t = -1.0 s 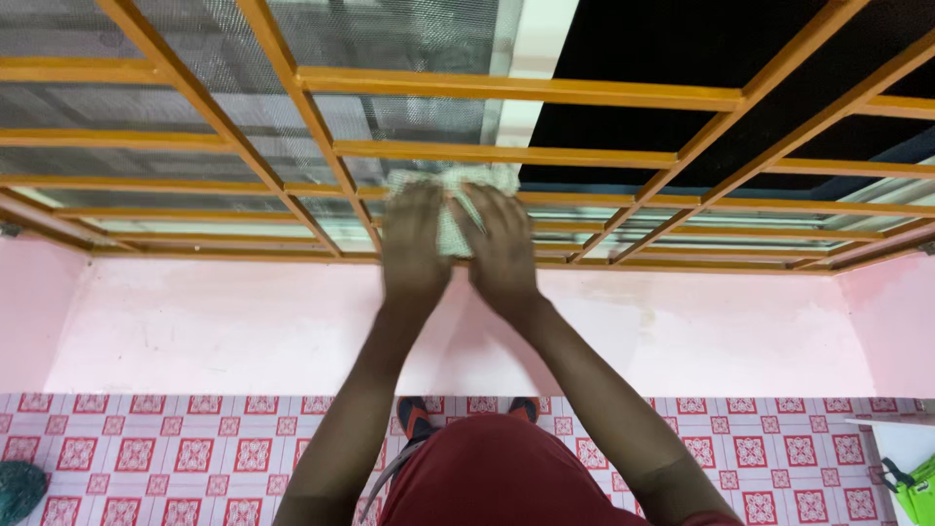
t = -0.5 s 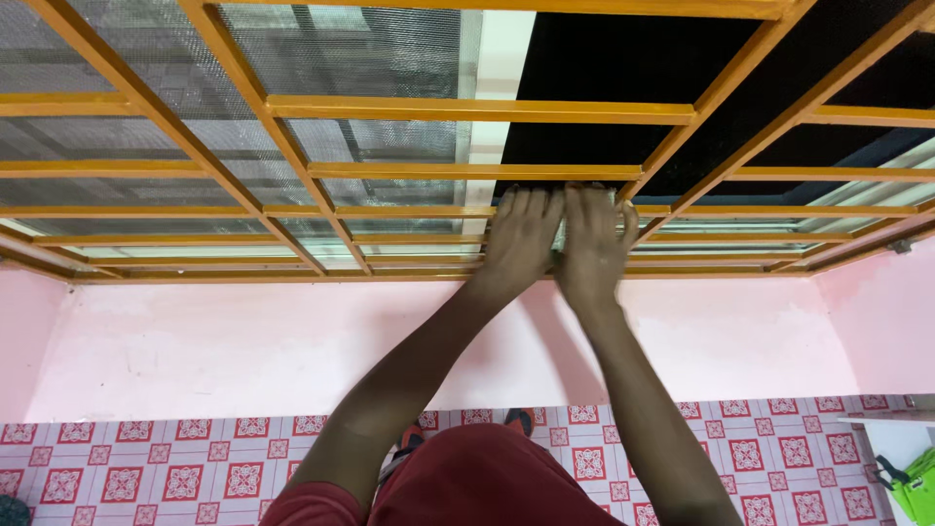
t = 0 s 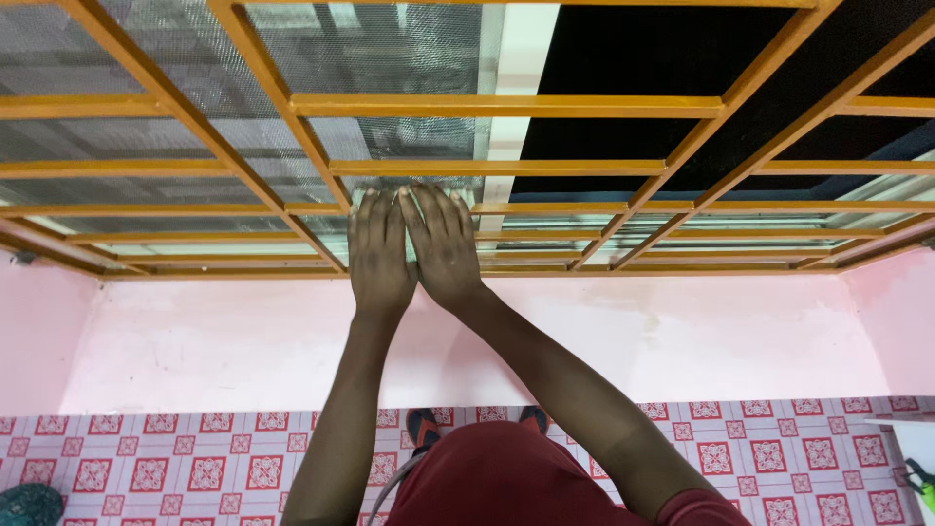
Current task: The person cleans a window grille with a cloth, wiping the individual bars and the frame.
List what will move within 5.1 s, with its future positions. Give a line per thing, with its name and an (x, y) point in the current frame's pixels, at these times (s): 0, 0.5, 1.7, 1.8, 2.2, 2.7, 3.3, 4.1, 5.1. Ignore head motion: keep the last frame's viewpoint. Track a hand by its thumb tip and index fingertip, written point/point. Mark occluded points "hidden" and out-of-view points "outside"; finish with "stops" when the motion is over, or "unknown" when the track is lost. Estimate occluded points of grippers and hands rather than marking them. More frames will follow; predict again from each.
off-white cleaning cloth: (411, 231) (589, 227) (613, 195) (654, 193) (459, 135) (536, 147) (472, 193) (591, 185) (581, 220)
left hand: (405, 239)/(401, 196) (580, 246)/(595, 192) (609, 216)/(622, 148) (631, 201)/(661, 146) (450, 168)/(450, 106) (542, 191)/(523, 106) (441, 228)/(464, 171) (566, 221)/(586, 169) (572, 254)/(575, 184)
right hand: (418, 235)/(407, 193) (596, 254)/(602, 186) (622, 216)/(640, 153) (647, 202)/(684, 139) (445, 159)/(471, 96) (528, 159)/(544, 105) (481, 234)/(474, 172) (590, 224)/(600, 180) (579, 242)/(590, 203)

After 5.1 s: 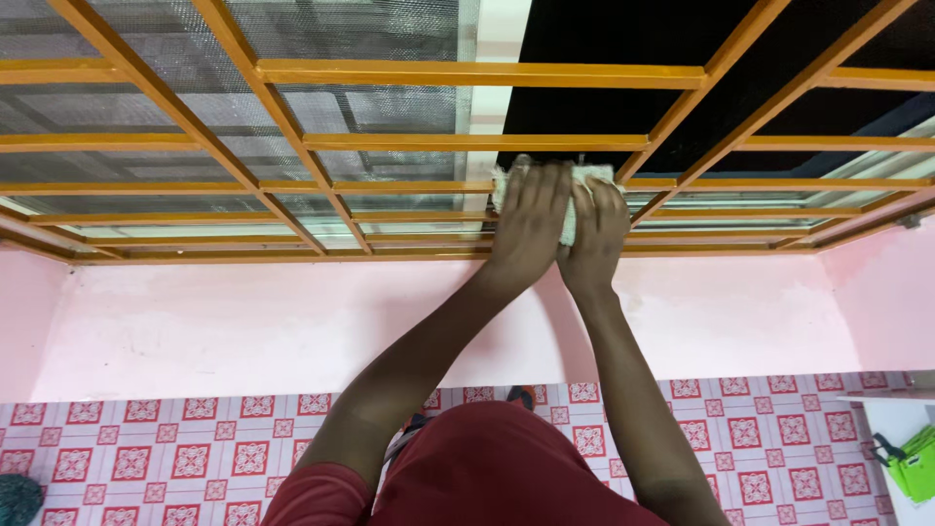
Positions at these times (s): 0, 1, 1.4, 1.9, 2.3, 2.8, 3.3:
off-white cleaning cloth: (567, 202) (497, 237) (473, 260) (413, 263) (518, 264) (415, 245) (533, 242)
left hand: (558, 237)/(561, 166) (488, 247)/(486, 203) (454, 276)/(472, 243) (399, 275)/(400, 234) (492, 270)/(512, 233) (404, 257)/(415, 220) (518, 242)/(526, 210)
right hand: (564, 225)/(576, 184) (510, 257)/(491, 220) (480, 286)/(480, 244) (435, 272)/(413, 238) (524, 281)/(526, 236) (432, 253)/(420, 212) (540, 251)/(534, 210)

